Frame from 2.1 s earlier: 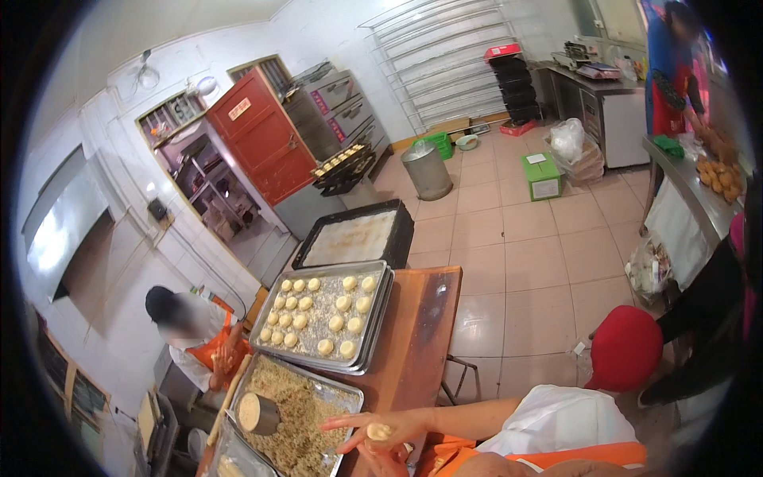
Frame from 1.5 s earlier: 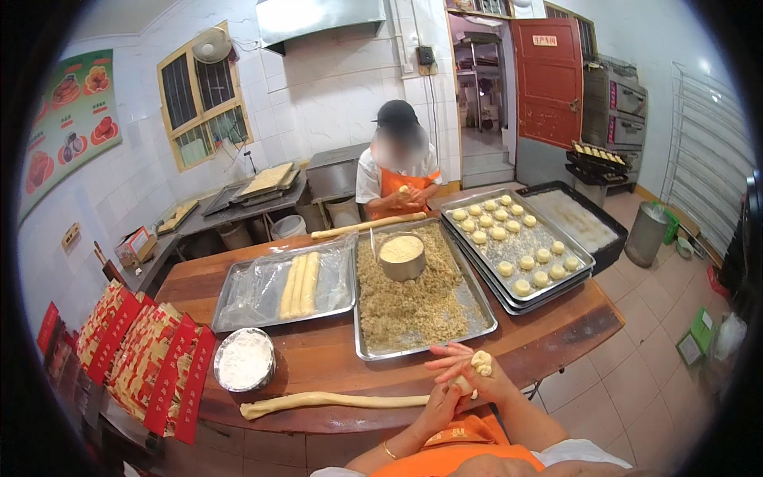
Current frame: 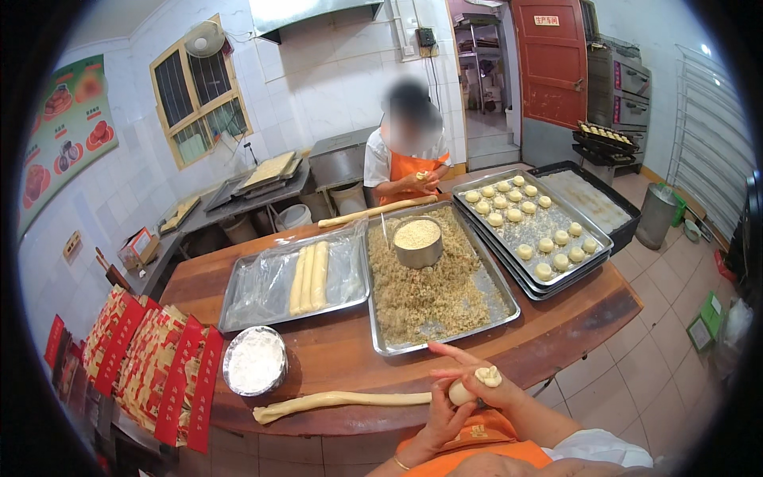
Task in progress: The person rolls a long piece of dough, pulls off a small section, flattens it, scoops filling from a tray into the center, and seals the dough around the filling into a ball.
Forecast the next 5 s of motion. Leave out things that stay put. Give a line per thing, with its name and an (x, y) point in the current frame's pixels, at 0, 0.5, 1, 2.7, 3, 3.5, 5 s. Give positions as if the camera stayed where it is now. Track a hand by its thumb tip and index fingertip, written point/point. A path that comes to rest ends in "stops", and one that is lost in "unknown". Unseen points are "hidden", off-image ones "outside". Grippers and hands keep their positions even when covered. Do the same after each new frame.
round filled dough ball: (463, 391) (463, 396) (453, 387) (450, 385) (449, 387) (452, 385) (479, 365)
left hand: (465, 403)/(463, 370) (450, 401)/(463, 381) (438, 385)/(453, 379) (432, 372)/(459, 368) (426, 379)/(457, 378) (438, 382)/(457, 371) (487, 375)/(484, 355)
right hand: (469, 372)/(433, 380) (471, 380)/(436, 393) (449, 387)/(456, 373) (469, 387)/(464, 380) (471, 388)/(469, 379) (470, 391)/(470, 384) (526, 367)/(525, 346)

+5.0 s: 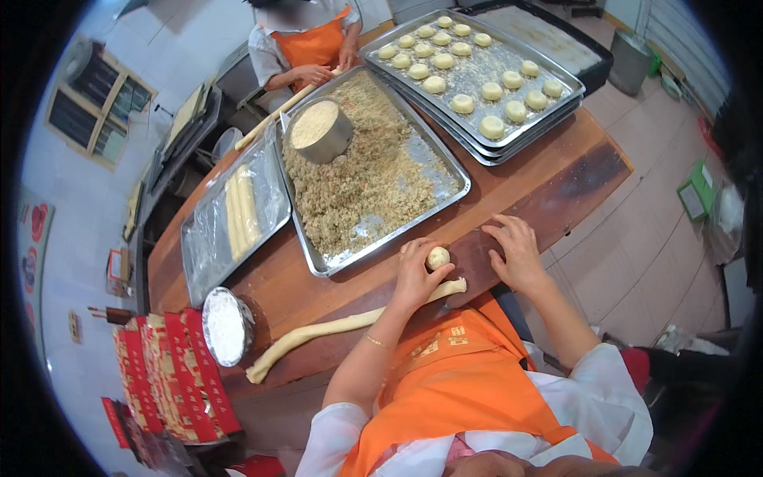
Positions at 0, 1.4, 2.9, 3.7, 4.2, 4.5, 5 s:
round filled dough ball: (438, 258) (429, 268) hidden (434, 242) (473, 154) (487, 88) (468, 86)
left hand: (450, 267)/(441, 244) (454, 221)/(454, 205) (472, 258)/(488, 221) (400, 230)/(434, 221) (417, 221)/(418, 202) (387, 234)/(390, 224) (380, 234)/(384, 229)
right hand: (495, 252)/(489, 228) (522, 247)/(519, 229) (524, 257)/(520, 247) (446, 265)/(440, 217) (468, 160)/(465, 125) (483, 93)/(479, 72) (466, 79)/(457, 61)

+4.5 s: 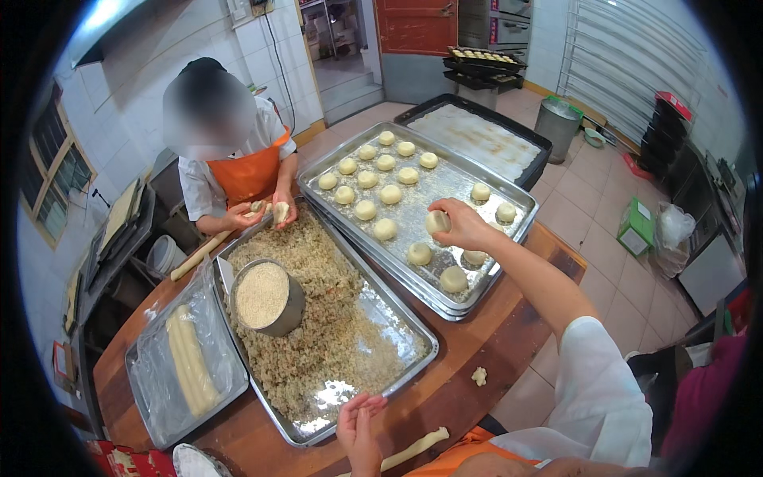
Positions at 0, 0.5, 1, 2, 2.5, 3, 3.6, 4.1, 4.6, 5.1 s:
round filled dough ball: (438, 222) (414, 216) (419, 255) stops
long dough rope: (399, 457) (399, 457) outside outside outside outside stops
small dough scrap: (479, 376) (479, 376) (479, 376) (479, 376) (479, 376) (479, 376) (479, 376) (417, 427) hidden hidden
left hand: (363, 407)/(363, 395) (353, 404)/(356, 396) (422, 446)/(410, 429) (415, 440)/(410, 435) (411, 440)/(410, 438) (421, 431)/(415, 429) (407, 414)/(403, 407) (401, 420)/(400, 412) (446, 402)/(443, 371) (448, 388)/(443, 357)
right hand: (437, 235)/(431, 209) (415, 214)/(405, 194) (457, 357)/(455, 354) (422, 441)/(415, 428) (424, 441)/(425, 433) (422, 442)/(422, 445) (425, 416)/(419, 405) (425, 421)/(418, 416) (465, 390)/(461, 373) (478, 381)/(473, 364)

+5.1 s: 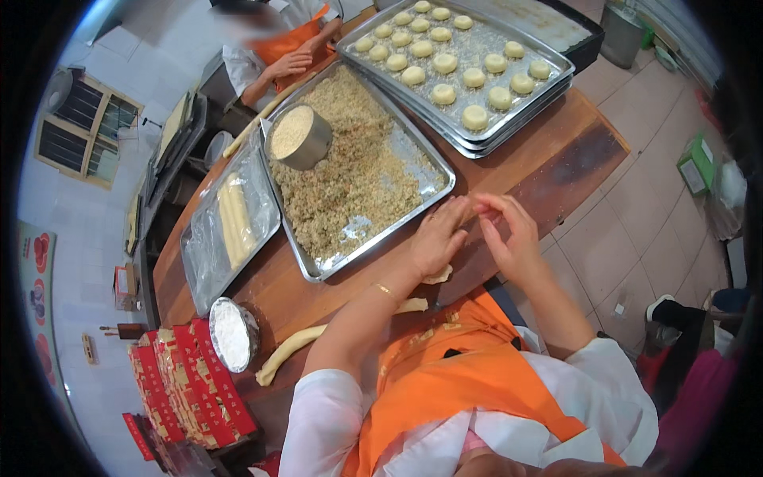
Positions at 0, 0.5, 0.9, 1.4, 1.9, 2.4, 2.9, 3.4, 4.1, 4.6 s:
dough piece for a bun: (439, 275) (439, 272) (439, 268) (387, 278) (377, 277) (376, 273) (383, 271) (380, 270) (363, 233) (361, 200)
handful of crumbly filling: hidden hidden hidden hidden (379, 196) (382, 181) (387, 163) (384, 168) (378, 169) (364, 197)
left hand: (467, 235)/(465, 199) (460, 236)/(459, 207) (430, 265)/(431, 254) (377, 281)/(381, 252) (369, 279)/(375, 259) (368, 275)/(374, 254) (373, 270)/(382, 251) (370, 269)/(377, 248) (354, 225)/(361, 213) (348, 190)/(357, 179)
right hand: (486, 215)/(480, 191) (510, 233)/(504, 217) (433, 205)/(431, 198) (389, 171)/(393, 151) (376, 200)/(379, 185) (365, 157)/(374, 166) (374, 144)/(373, 156) (374, 140)/(380, 164) (368, 154)/(369, 169) (364, 195)/(351, 183)

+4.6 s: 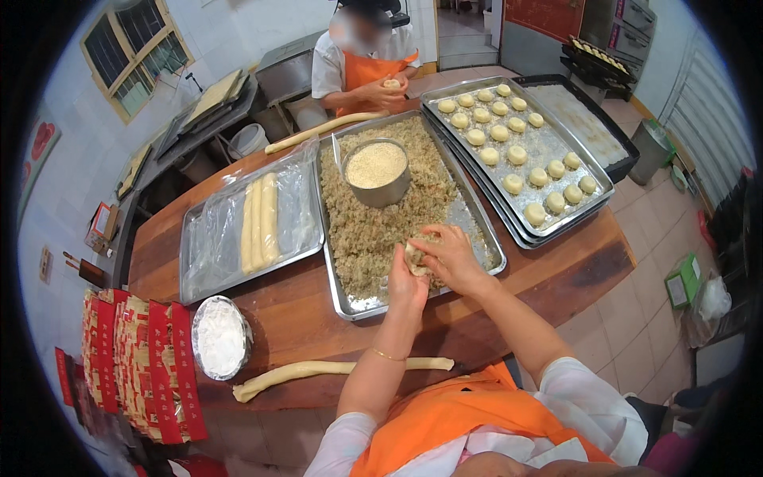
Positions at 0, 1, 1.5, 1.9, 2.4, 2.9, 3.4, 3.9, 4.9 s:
dough piece for a bun: (416, 259) (410, 269) (416, 264) (400, 257) (413, 261) (411, 280) (411, 288) (431, 284) (441, 317)
handful of crumbly filling: (420, 256) (412, 269) (417, 265) (401, 257) (417, 260) (414, 274) (410, 290) hidden hidden
left hand: (401, 244)/(413, 237) (384, 248)/(400, 251) (389, 244)/(404, 254) (383, 242)/(398, 239) (393, 247)/(406, 245) (393, 260)/(409, 263) (391, 267)/(407, 254) (407, 271)/(436, 253) (410, 303)/(449, 292)
right hand: (426, 256)/(420, 241) (418, 263)/(413, 233) (419, 246)/(413, 214) (407, 257)/(401, 221) (415, 265)/(408, 235) (412, 283)/(396, 253) (409, 300)/(389, 260) (412, 303)/(406, 271) (423, 319)/(401, 305)

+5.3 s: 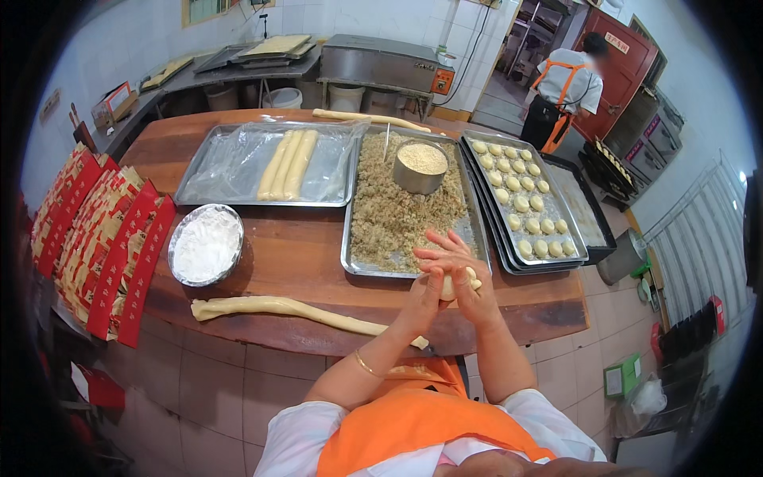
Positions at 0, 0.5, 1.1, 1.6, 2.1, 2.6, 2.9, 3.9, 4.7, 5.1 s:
dough piece for a bun: (453, 286) (451, 287) (453, 288) (449, 289) (428, 273) (422, 282) (427, 286) (435, 309) (424, 320) (420, 325)
tiny dough scrap: hidden hidden hidden hidden hidden hidden hidden (475, 290) (469, 316) (469, 316)
left hand: (431, 268)/(453, 264) (428, 275)/(457, 270) (433, 279)/(452, 267) (442, 285)/(452, 270) (421, 263)/(432, 266) (409, 273)/(426, 271) (404, 267)/(430, 270) (442, 325)/(447, 301) (448, 306)/(455, 287) (444, 310)/(455, 289)
right hand: (455, 273)/(421, 264) (456, 273)/(418, 272) (470, 267)/(423, 265) (461, 265)/(419, 261) (445, 275)/(451, 269) (443, 289)/(443, 283) (445, 294)/(445, 288) (472, 296)/(473, 293) (489, 327)/(496, 315) (495, 329)/(502, 318)

